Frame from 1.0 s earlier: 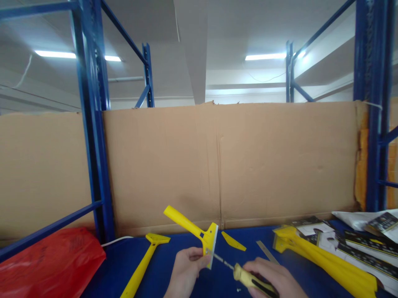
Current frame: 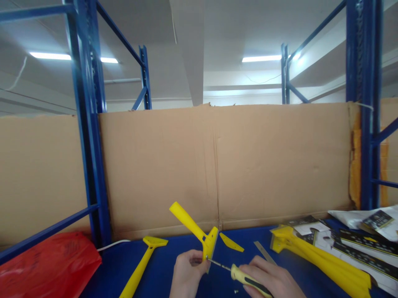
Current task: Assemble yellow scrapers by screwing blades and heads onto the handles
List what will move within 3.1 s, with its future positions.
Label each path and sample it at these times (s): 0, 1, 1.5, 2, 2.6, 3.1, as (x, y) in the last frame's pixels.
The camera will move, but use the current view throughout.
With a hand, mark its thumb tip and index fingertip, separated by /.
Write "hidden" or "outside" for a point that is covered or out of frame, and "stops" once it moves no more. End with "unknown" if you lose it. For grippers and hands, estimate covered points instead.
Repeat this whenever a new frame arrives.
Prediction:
yellow and black screwdriver: (241, 276) (239, 275) (239, 271) (238, 267) (237, 270) hidden
right hand: (248, 283)/(235, 273) (267, 291)/(247, 279) unknown

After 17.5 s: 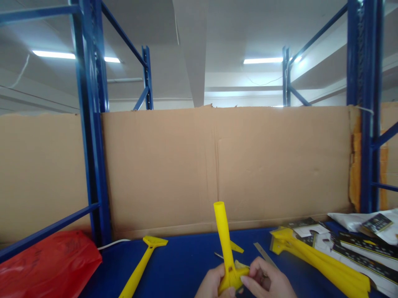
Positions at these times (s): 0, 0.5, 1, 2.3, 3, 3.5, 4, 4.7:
yellow scraper with blade: (227, 251) (223, 251) (202, 244) (194, 243) (195, 242) stops
yellow and black screwdriver: (241, 266) (241, 266) (247, 273) hidden (239, 263) hidden hidden (241, 261)
left hand: (237, 286)/(247, 275) (242, 288)/(245, 278) (222, 262)/(213, 255) (207, 260)/(204, 251) (211, 260)/(206, 252) stops

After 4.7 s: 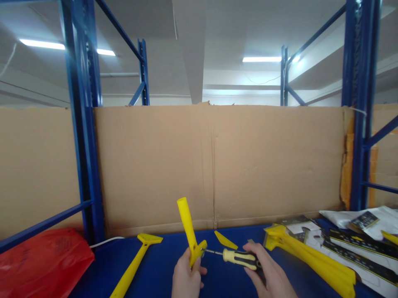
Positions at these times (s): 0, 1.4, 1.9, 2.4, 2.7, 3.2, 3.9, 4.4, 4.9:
left hand: (205, 254)/(198, 246) (208, 255)/(201, 247) (205, 257)/(201, 247) (207, 256)/(201, 247) (203, 256)/(201, 247) (208, 256)/(202, 248) (210, 254)/(204, 248) (209, 253)/(205, 251) (210, 254)/(206, 253)
right hand: (248, 262)/(242, 251) (247, 247)/(246, 267) (253, 267)/(237, 265) (250, 258)/(250, 238) (250, 256)/(243, 252) (253, 268)/(236, 269) (244, 256)/(241, 257) (252, 266)/(242, 252) (249, 261)/(243, 251)

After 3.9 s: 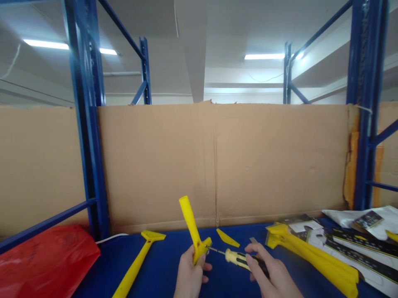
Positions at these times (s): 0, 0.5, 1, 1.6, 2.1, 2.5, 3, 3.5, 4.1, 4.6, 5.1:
yellow and black screwdriver: (236, 258) (238, 256) (238, 258) (234, 260) (237, 259) (235, 266) (230, 260) (234, 259) (235, 256) (233, 252) (236, 257)
right hand: (247, 253)/(243, 255) (255, 263)/(244, 249) (252, 258)/(245, 248) (255, 268)/(238, 264) (255, 258)/(246, 234) (252, 261)/(243, 252) (248, 269)/(239, 258) (246, 260)/(250, 266) (260, 268)/(240, 258) (254, 262)/(244, 257) (255, 257)/(248, 242)

